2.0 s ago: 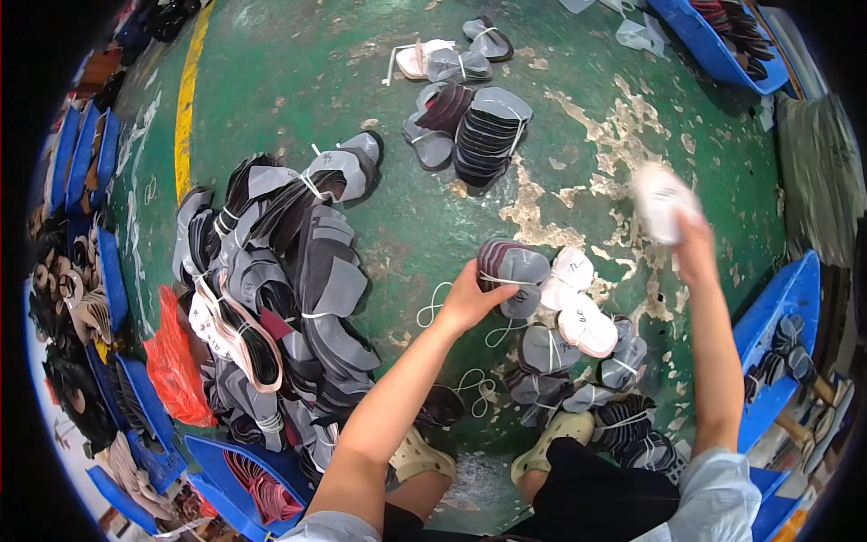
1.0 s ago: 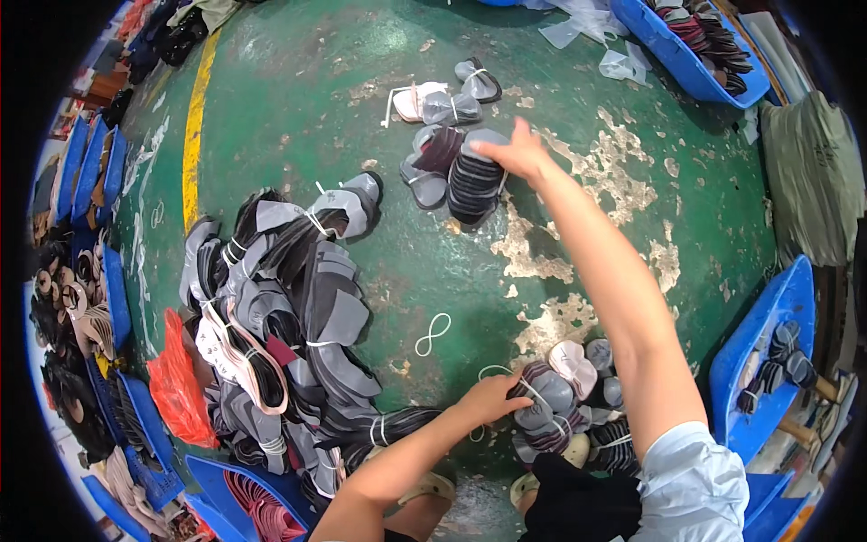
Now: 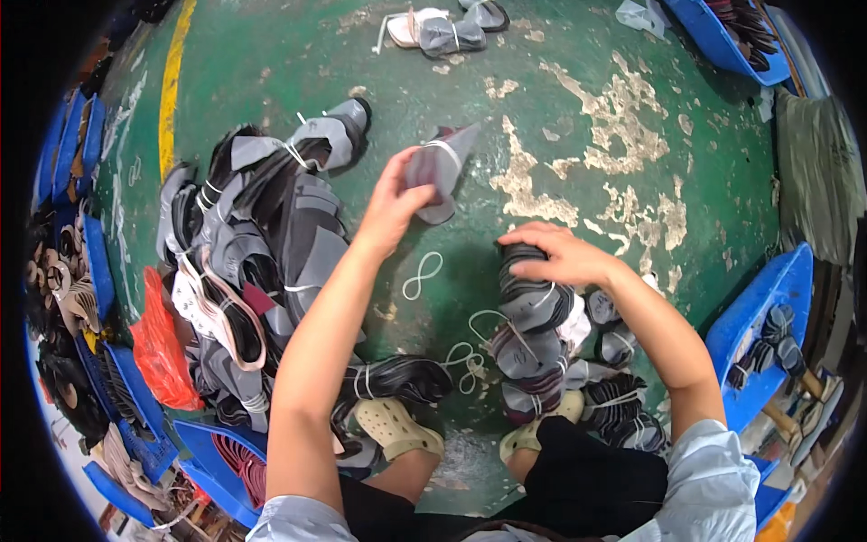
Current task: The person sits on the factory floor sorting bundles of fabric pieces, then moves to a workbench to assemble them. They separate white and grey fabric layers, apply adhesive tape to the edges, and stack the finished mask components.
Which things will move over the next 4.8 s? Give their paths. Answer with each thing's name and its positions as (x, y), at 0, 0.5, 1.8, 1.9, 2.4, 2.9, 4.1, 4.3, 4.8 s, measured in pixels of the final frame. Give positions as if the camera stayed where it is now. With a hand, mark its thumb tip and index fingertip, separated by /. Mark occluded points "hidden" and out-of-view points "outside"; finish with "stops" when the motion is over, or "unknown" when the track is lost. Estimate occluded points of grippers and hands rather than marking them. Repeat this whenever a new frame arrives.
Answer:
tall black and grey fabric bundle: (532, 287) (519, 282) (568, 290) stops
grey and maroon bundle marked 40: (439, 165) (447, 249) (485, 270) (485, 276) (495, 306) (436, 325) stops
white fabric bundle marked 40: (412, 26) (412, 26) (412, 26) (412, 26) (412, 26) (412, 26) (429, 24) (454, 60) (489, 113)
left hand: (434, 187)/(425, 147) (388, 261)/(452, 239) (462, 270)/(483, 253) (446, 245)/(440, 233) (462, 222)/(431, 174) (460, 225)/(406, 157) (464, 230)/(417, 166) unknown
right hand: (518, 273)/(503, 239) (525, 298)/(517, 237) (506, 240)/(492, 242) (506, 248)/(497, 249) (513, 289)/(512, 286) (474, 92)/(475, 67) outside (446, 47)/(414, 15) (473, 86)/(469, 60)

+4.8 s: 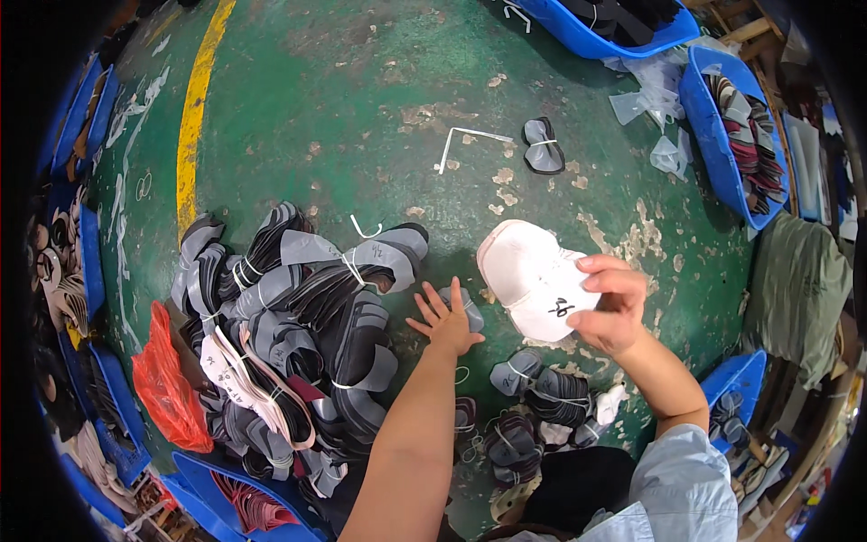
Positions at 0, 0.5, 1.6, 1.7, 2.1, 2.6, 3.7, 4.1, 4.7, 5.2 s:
thin grey fabric bundle: (467, 310) (467, 310) (466, 318) (488, 371) (508, 438) hidden hidden hidden hidden hidden
white fabric bundle marked 40: (538, 279) (495, 411) (495, 411) (495, 411) (495, 411) (495, 411) hidden hidden hidden hidden
grey bundle with black edges: (543, 145) (541, 145) (578, 429) (566, 469) (556, 481) hidden hidden hidden hidden hidden
blue plastic tub: (733, 397) (733, 397) (733, 397) (733, 397) (733, 397) (733, 397) (733, 397) (733, 397) (733, 397) (704, 425)
right hand: (554, 318)/(566, 323) (560, 151)/(566, 142) (596, 435)/(607, 407) (587, 481)/(602, 444) outside outside outside outside (678, 492)/(672, 487) (624, 456)/(598, 458)

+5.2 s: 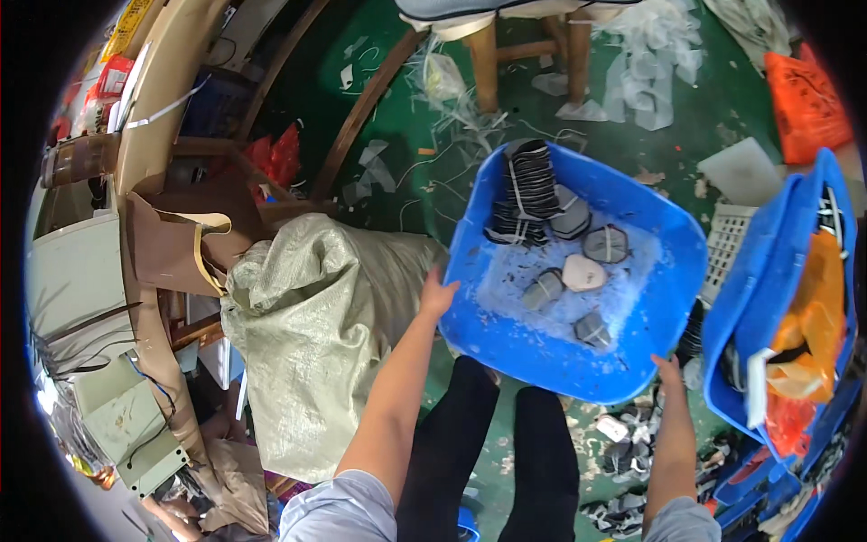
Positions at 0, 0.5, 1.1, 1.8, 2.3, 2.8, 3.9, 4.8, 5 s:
blue plastic tub: (574, 271) (544, 324) hidden hidden hidden hidden hidden hidden hidden
stack of white fabric pieces: (584, 272) (556, 330) (633, 165) hidden hidden hidden hidden hidden hidden
thick black and grey tied stack: (532, 179) (487, 224) hidden hidden outside hidden (137, 21) stops
small grey tied bundle: (543, 289) (510, 362) hidden hidden hidden hidden (155, 4) stops
left hand: (455, 283)/(438, 267) (399, 393)/(398, 368) (147, 452)/(152, 405) unknown
right hand: (652, 354)/(663, 349) (658, 384)/(656, 375) unknown

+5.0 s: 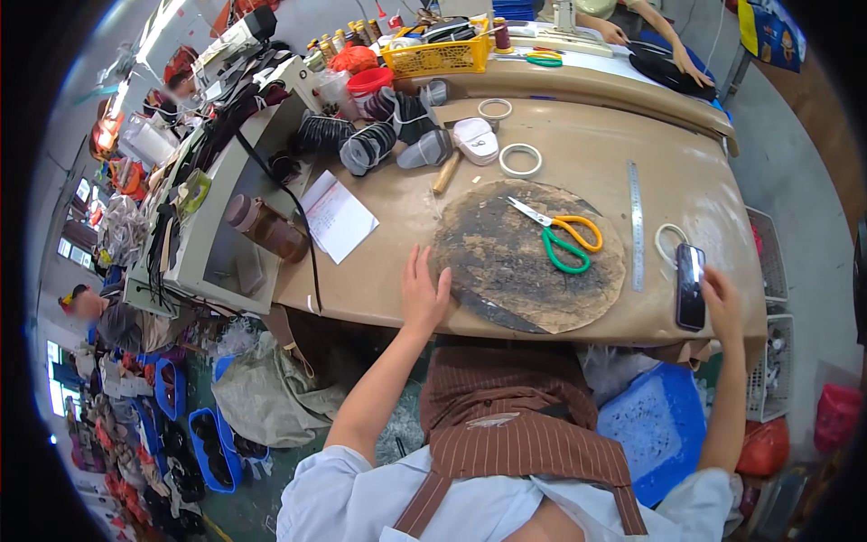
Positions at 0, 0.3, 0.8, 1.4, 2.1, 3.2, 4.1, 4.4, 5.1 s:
stack of white fabric pieces: (475, 140) (475, 140) (464, 176) (487, 259) (465, 296) (526, 300) (538, 296) (540, 296) (527, 278)
green and yellow scissors: (561, 234) (561, 234) (561, 234) (561, 234) (561, 213) (586, 159) stops
white tie string: (477, 138) (477, 138) (476, 187) (507, 152) (534, 123) stops
left hand: (448, 272)/(427, 248) (441, 279)/(424, 258) (427, 274)/(427, 258) (495, 279)/(484, 252) (449, 302)/(455, 287) (501, 308)/(503, 282) (511, 304)/(519, 289) (512, 307)/(519, 291) (518, 305)/(512, 286)
right hand: (703, 287)/(703, 270) (500, 178)/(502, 152) (499, 212)/(488, 192) (500, 280)/(498, 281) (569, 247)/(567, 214) (533, 313)/(540, 293) (544, 307)/(548, 290) (545, 308)/(549, 291) (528, 301)/(526, 288)

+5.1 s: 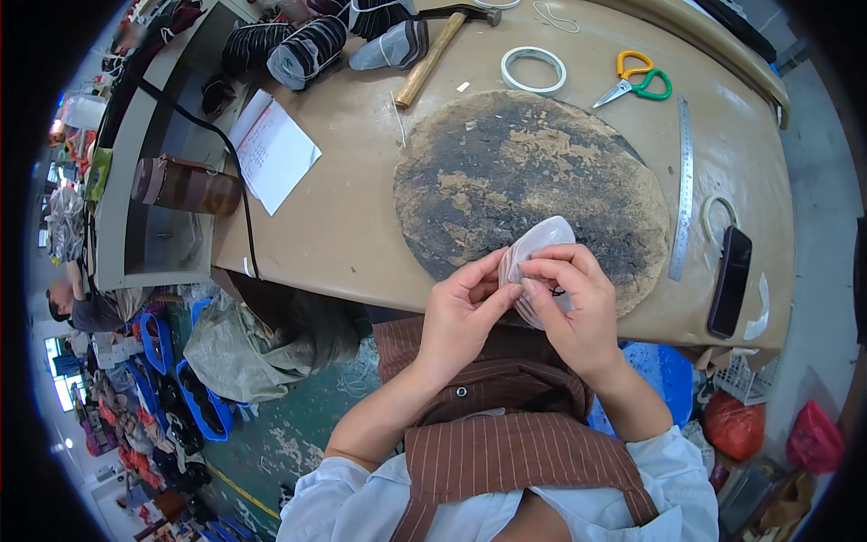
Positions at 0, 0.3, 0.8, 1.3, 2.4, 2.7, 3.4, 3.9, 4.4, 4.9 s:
stack of white fabric pieces: (538, 267) (543, 270) (539, 273) (535, 276) (532, 289) (537, 283) (436, 253) (517, 246) (412, 259) (537, 254)
left hand: (517, 288)/(510, 252) (523, 300)/(514, 253) (519, 294)/(513, 251) (514, 289)/(505, 250) (502, 295)/(495, 240) (506, 278)/(499, 235) (403, 244)/(408, 208) (478, 244)/(480, 215) (389, 270)/(385, 231) (495, 262)/(493, 217)
right hand: (532, 289)/(532, 269) (539, 287)/(541, 276) (537, 291)/(538, 276) (547, 285)/(546, 282) (558, 257)/(551, 234) (564, 243)/(558, 222) (609, 163)/(608, 130) (551, 208)/(542, 201) (560, 146)/(551, 126) (552, 226)/(557, 233)

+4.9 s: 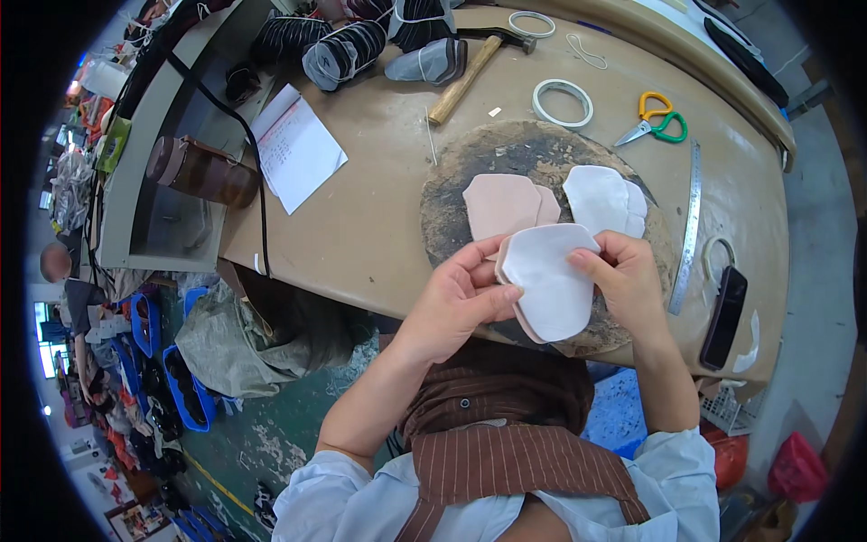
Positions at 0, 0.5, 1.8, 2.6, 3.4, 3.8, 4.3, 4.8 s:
stack of white fabric pieces: (550, 280) (617, 199) (617, 220) (617, 220) (617, 220) (617, 220) (617, 220) (612, 225)
white tape roll: (719, 260) (719, 260) (719, 260) (692, 250) (572, 297) (633, 330) (707, 268) (671, 218)
left hand: (515, 286)/(514, 243) (478, 210)/(459, 173) (555, 285)/(554, 224) (597, 298)/(588, 227) (540, 273)/(556, 255) (609, 289)/(622, 272) (601, 247)/(589, 202) (603, 256)/(593, 209)
right hand: (569, 256)/(571, 263) (653, 189)/(660, 164) (650, 209)/(650, 177) (696, 289)/(692, 260) (749, 419)/(754, 412) (671, 373)/(643, 362) (677, 280)/(671, 252) (631, 212)/(626, 201)

